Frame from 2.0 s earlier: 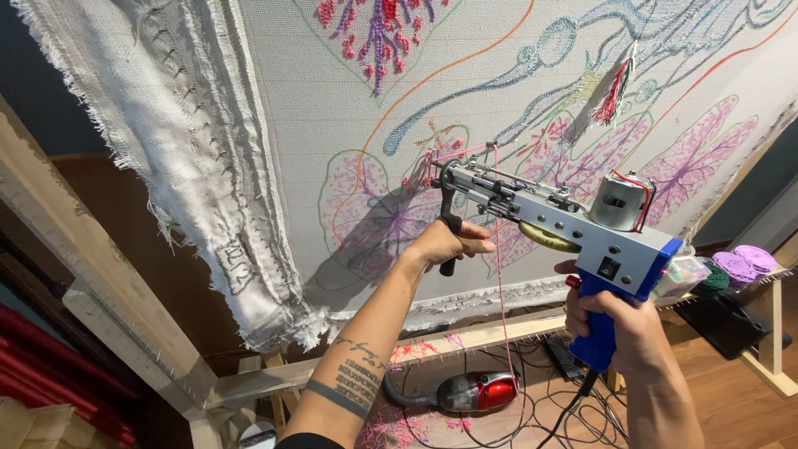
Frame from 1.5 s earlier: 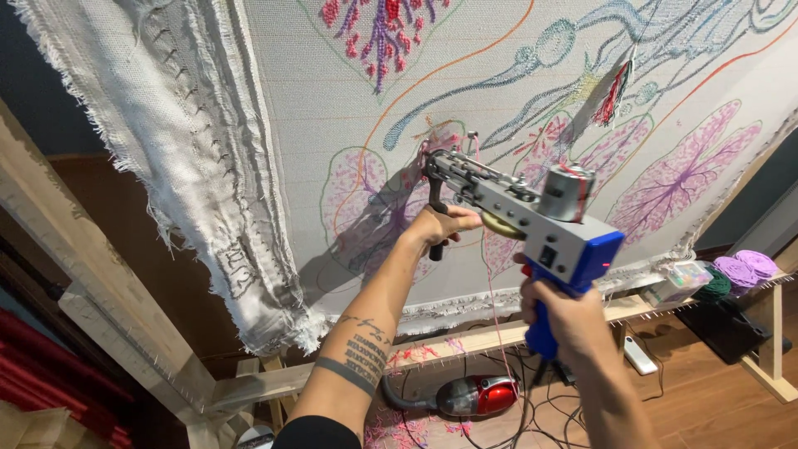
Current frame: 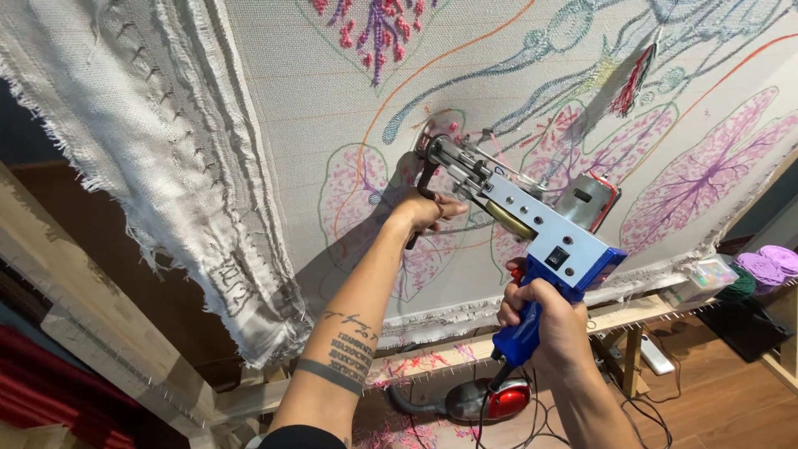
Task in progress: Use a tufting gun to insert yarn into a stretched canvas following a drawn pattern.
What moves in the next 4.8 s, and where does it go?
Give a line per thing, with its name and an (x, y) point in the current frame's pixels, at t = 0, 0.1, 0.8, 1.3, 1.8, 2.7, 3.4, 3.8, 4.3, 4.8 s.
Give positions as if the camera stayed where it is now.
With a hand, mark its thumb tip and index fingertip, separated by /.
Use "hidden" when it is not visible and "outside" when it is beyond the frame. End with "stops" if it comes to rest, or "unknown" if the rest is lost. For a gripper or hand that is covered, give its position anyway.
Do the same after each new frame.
blue and silver tufting gun: (534, 224) (539, 225) (636, 285) (669, 297) (705, 302) (701, 299) (664, 331) (657, 335) (635, 325) (633, 310)
left hand: (467, 209)/(461, 214) (471, 210)/(464, 211) (447, 197)/(450, 214) (447, 195)/(446, 196) (445, 195)/(447, 200) (459, 160)/(461, 161) (489, 308)/(492, 271) (521, 332)/(525, 331) (500, 349)/(490, 333) (494, 334)/(489, 325)
right hand: (526, 293)/(516, 265) (531, 294)/(522, 269) (641, 380)/(625, 323) (666, 396)/(650, 338) (705, 415)/(682, 350) (701, 416)/(672, 348) (694, 443)/(652, 378) (685, 434)/(654, 398) (677, 439)/(632, 376) (677, 425)/(643, 385)

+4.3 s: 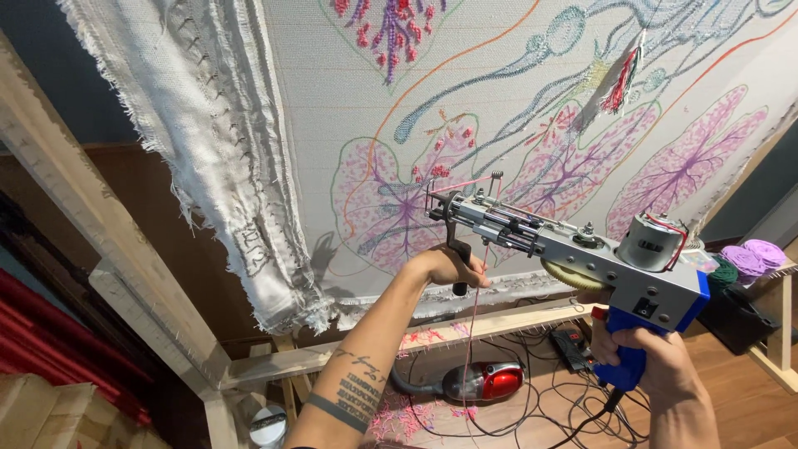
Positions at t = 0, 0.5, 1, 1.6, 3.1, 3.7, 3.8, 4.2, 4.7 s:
blue and silver tufting gun: (594, 259) (594, 250) (592, 220) (583, 215) (520, 198) (516, 186) (517, 186) (540, 189) (608, 212)
left hand: (485, 288)/(479, 281) (482, 281)/(479, 277) (508, 211)/(508, 217) (505, 210)/(502, 220) (475, 183)/(469, 185) (468, 178)/(462, 176) (469, 178)/(464, 176) (487, 182)/(484, 174) (527, 203)/(533, 206)
right hand: (619, 338)/(589, 297) (620, 329)/(597, 303) (600, 292)/(581, 257) (592, 282)/(572, 252) (525, 252)/(526, 261) (513, 235)/(506, 221) (514, 234)/(506, 222) (537, 240)/(543, 239) (617, 289)/(604, 244)

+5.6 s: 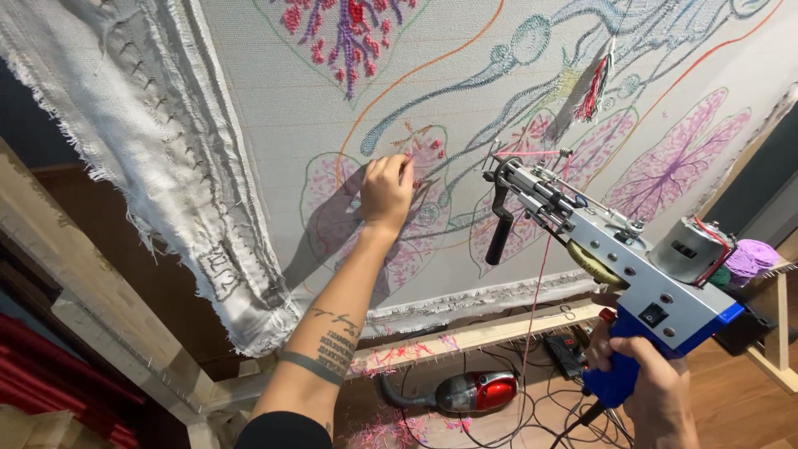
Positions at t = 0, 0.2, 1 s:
blue and silver tufting gun: (614, 259) (622, 264) (635, 286)
left hand: (410, 165)/(407, 166) (422, 181)/(420, 186) (414, 179)/(412, 182)
right hand: (618, 344)/(615, 313) (623, 345)/(614, 310) (637, 374)/(618, 334)

